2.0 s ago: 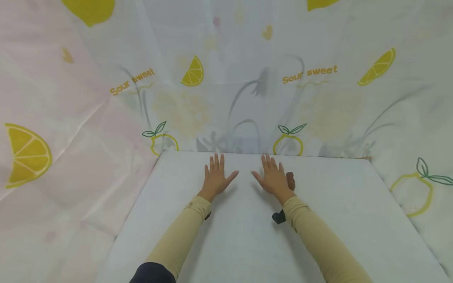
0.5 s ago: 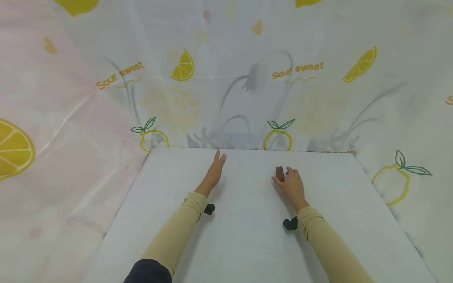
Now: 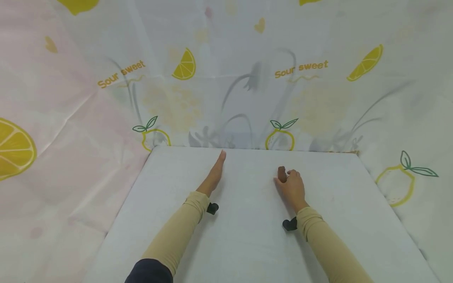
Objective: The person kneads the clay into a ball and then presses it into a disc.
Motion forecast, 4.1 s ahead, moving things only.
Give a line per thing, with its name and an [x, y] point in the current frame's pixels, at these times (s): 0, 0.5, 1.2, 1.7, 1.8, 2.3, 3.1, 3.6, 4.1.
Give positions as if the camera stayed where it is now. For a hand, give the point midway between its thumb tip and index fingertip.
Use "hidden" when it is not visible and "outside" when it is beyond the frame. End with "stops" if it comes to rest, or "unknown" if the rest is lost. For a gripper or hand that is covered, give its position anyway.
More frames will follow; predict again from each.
lump of brown clay: [282, 174] [283, 173] [268, 170] [247, 168] [242, 170] [236, 171] [234, 170] [238, 170] [242, 171]
left hand: [220, 152] [219, 151] [221, 150] [223, 149] [223, 149] [224, 148] [228, 146] [235, 151] [235, 147]
right hand: [279, 176] [280, 177] [265, 173] [245, 171] [240, 172] [233, 172] [231, 162] [234, 147] [242, 140]

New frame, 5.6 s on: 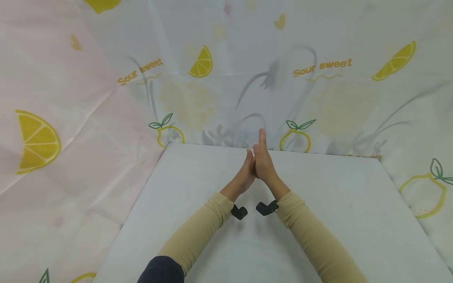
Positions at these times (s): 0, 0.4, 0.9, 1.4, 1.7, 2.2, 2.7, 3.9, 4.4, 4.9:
left hand: [254, 150] [248, 143] [246, 143] [258, 153] [253, 146] [241, 142] [251, 149] [250, 144] [256, 146] [243, 138]
right hand: [256, 136] [259, 142] [251, 149] [259, 138] [262, 141] [250, 153] [252, 142] [252, 141] [263, 134] [253, 147]

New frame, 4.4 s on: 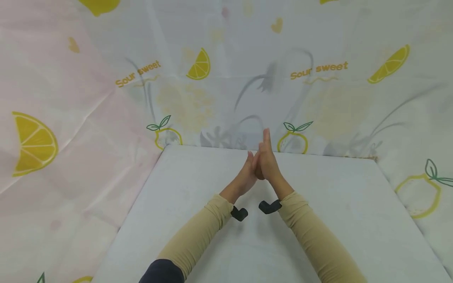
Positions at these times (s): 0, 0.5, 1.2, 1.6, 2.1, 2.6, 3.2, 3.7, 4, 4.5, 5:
lump of brown clay: [259, 173] [250, 174] [254, 173] [257, 172] [251, 176] [257, 173] [251, 175] [253, 174] [258, 173] [250, 175] [253, 174]
left hand: [254, 148] [241, 140] [255, 151] [248, 144] [247, 141] [255, 148] [243, 140] [253, 151] [251, 148] [243, 140] [251, 150]
right hand: [261, 136] [251, 148] [256, 138] [259, 143] [254, 149] [261, 137] [254, 153] [255, 143] [262, 138] [253, 152] [256, 142]

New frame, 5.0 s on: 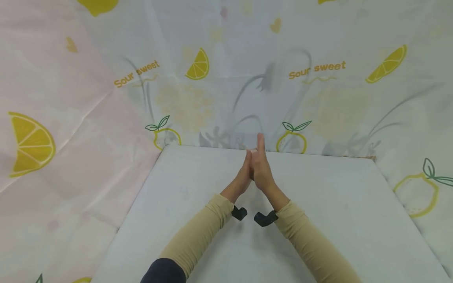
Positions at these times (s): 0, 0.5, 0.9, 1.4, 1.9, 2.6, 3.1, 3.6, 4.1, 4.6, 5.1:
left hand: [250, 149] [250, 146] [244, 141] [250, 151] [253, 148] [246, 145] [254, 149] [248, 142] [251, 147] [251, 144] [245, 139]
right hand: [255, 142] [262, 143] [253, 154] [254, 146] [261, 141] [250, 150] [261, 139] [257, 150] [255, 145] [264, 143] [255, 152]

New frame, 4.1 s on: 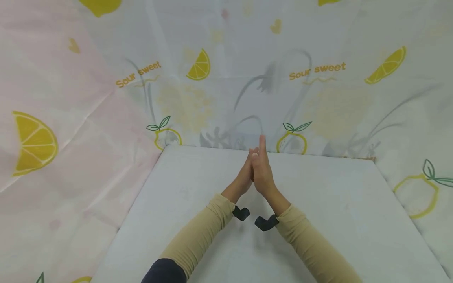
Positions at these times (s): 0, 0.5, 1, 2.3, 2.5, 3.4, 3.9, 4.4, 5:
left hand: [251, 147] [251, 144] [245, 139] [248, 142] [247, 142] [250, 144] [244, 142] [254, 152] [244, 141]

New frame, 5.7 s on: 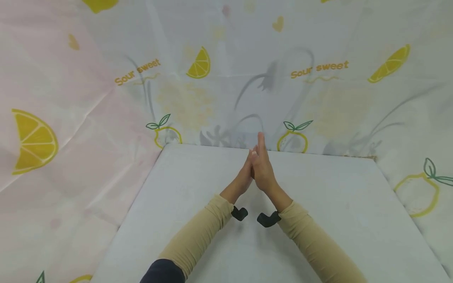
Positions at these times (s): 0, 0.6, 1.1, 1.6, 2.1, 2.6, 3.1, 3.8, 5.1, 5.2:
left hand: [251, 147] [250, 141] [250, 142] [254, 148] [249, 138] [249, 145] [257, 151] [250, 141] stops
right hand: [254, 142] [260, 148] [252, 150] [262, 137] [260, 147] [256, 146] [264, 139] [259, 150] stops

